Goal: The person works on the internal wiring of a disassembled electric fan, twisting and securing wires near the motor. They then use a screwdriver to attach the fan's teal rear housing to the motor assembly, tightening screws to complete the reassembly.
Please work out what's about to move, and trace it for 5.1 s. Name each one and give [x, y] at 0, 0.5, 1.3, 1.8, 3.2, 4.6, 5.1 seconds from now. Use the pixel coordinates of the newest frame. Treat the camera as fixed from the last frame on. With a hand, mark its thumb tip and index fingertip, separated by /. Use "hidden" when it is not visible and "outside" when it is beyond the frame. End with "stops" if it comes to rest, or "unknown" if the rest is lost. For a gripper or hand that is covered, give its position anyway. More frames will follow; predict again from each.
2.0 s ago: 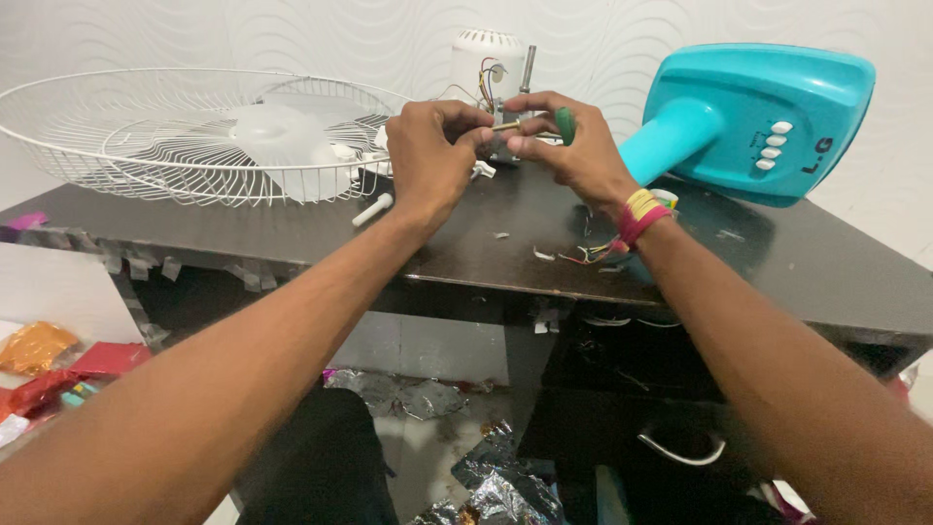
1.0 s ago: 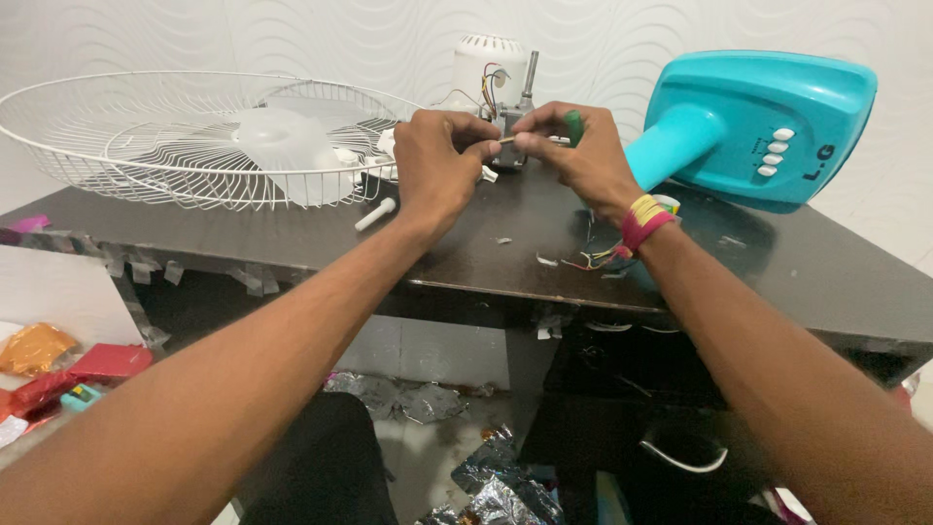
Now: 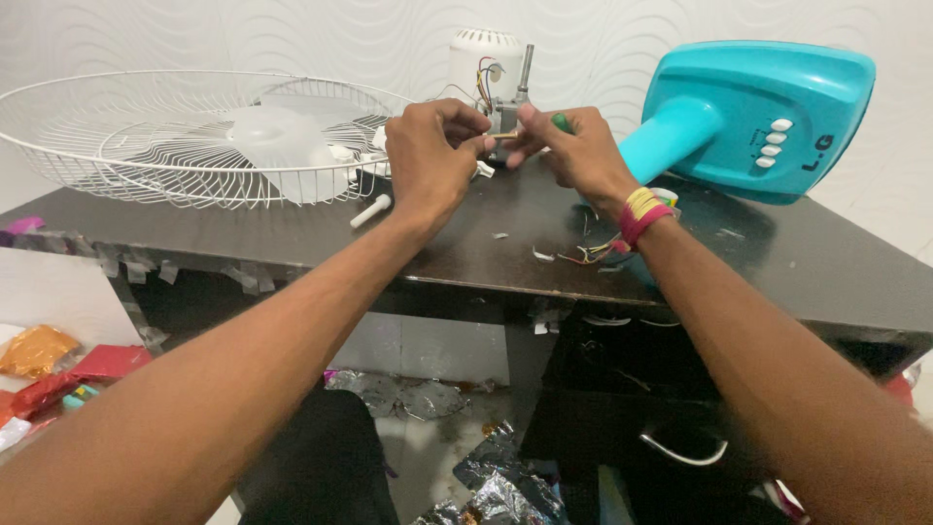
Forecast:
teal fan base with neck: [744, 122] [744, 122] [744, 122] [744, 122] [744, 122] [748, 125] [772, 115]
green screwdriver: [561, 125] [571, 122] [564, 128] [568, 125] [541, 157] [693, 207] [682, 212]
left hand: [489, 136]/[484, 123] [491, 135]/[486, 122] [492, 139]/[488, 125] [491, 139]/[487, 127] [463, 169]/[468, 166] [531, 174]/[507, 176] [530, 181]/[509, 183]
right hand: [519, 113]/[512, 146] [519, 138]/[515, 130] [510, 149]/[511, 131] [513, 149]/[516, 133] [507, 179]/[507, 167] [668, 127]/[681, 149] [661, 115]/[676, 133]

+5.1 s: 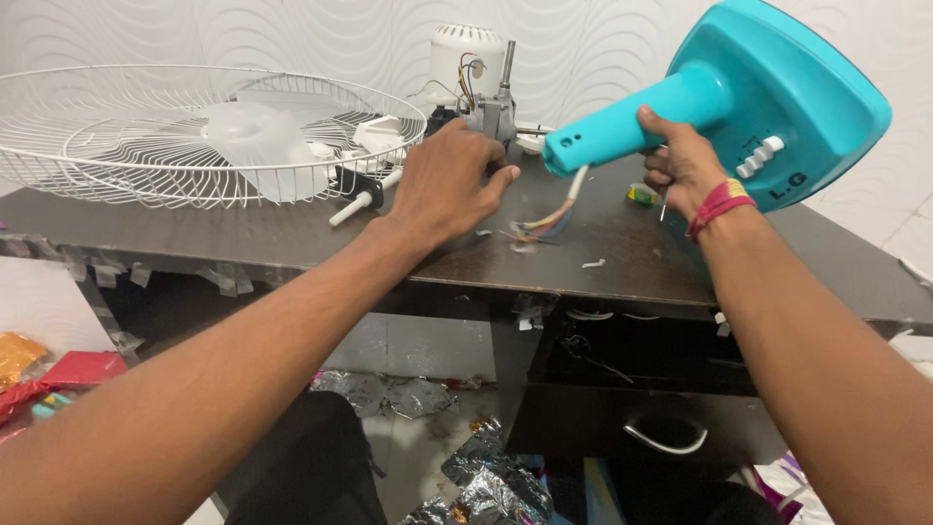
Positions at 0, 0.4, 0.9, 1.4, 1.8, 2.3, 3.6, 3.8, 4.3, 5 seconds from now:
teal fan base with neck: [751, 108] [756, 128] [757, 139] [750, 122] [761, 134] [724, 139] [648, 127] stops
green screwdriver: [665, 206] [671, 166] [660, 211] [825, 134] [879, 178] [800, 180] [644, 190] [637, 147] [605, 247] [613, 239]
white wire insulation scrap: [522, 248] [522, 248] [522, 248] [522, 248] [522, 248] [522, 248] [522, 248] [522, 248] [522, 248] [478, 260]
left hand: [513, 176]/[492, 178] [520, 175]/[494, 179] [522, 212]/[495, 196] [495, 196]/[486, 187] [487, 193]/[482, 183] [503, 189]/[497, 182] [558, 164]/[533, 97] [555, 162]/[542, 139] [562, 180]/[556, 172] [559, 172]/[537, 186]
right hand: [643, 109]/[658, 126] [628, 112]/[647, 136] [664, 128]/[666, 145] [767, 130]/[773, 129] [797, 185]/[854, 185] [709, 176]/[769, 183] [685, 89]/[640, 144] [674, 114]/[660, 143] [615, 253]/[613, 260] [594, 262]/[597, 241]

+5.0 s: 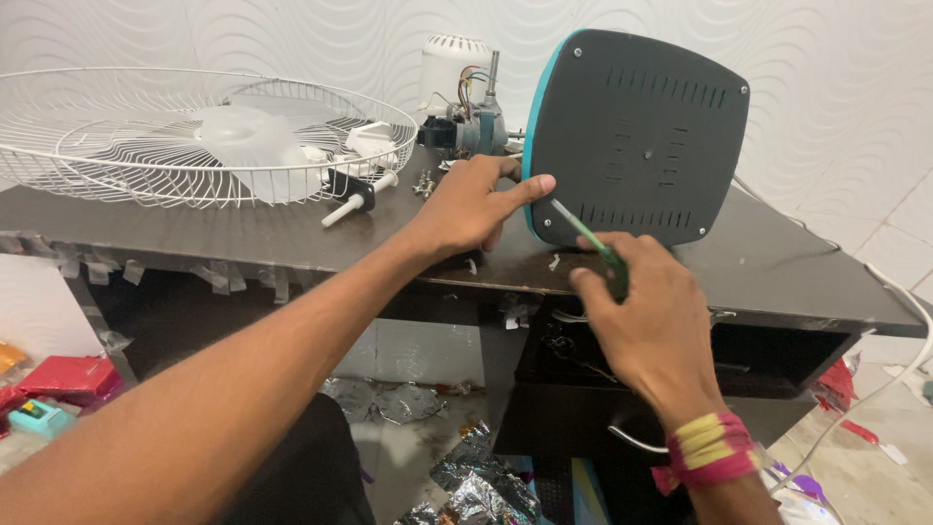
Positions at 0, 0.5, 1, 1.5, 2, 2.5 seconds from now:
green screwdriver: [599, 248] [555, 269] [552, 262] [600, 250] [602, 256] [608, 254]
white wire insulation scrap: [554, 262] [480, 271] [434, 280] hidden hidden hidden
left hand: [549, 183]/[527, 196] [545, 179]/[535, 189] [548, 184]/[529, 195] [546, 182]/[533, 169] [550, 183]/[538, 186] [552, 181]/[542, 198]
right hand: [581, 270]/[584, 250] [529, 283]/[538, 247] [518, 284]/[535, 296] [612, 254]/[605, 256] [605, 254]/[600, 252] [599, 239]/[598, 242]

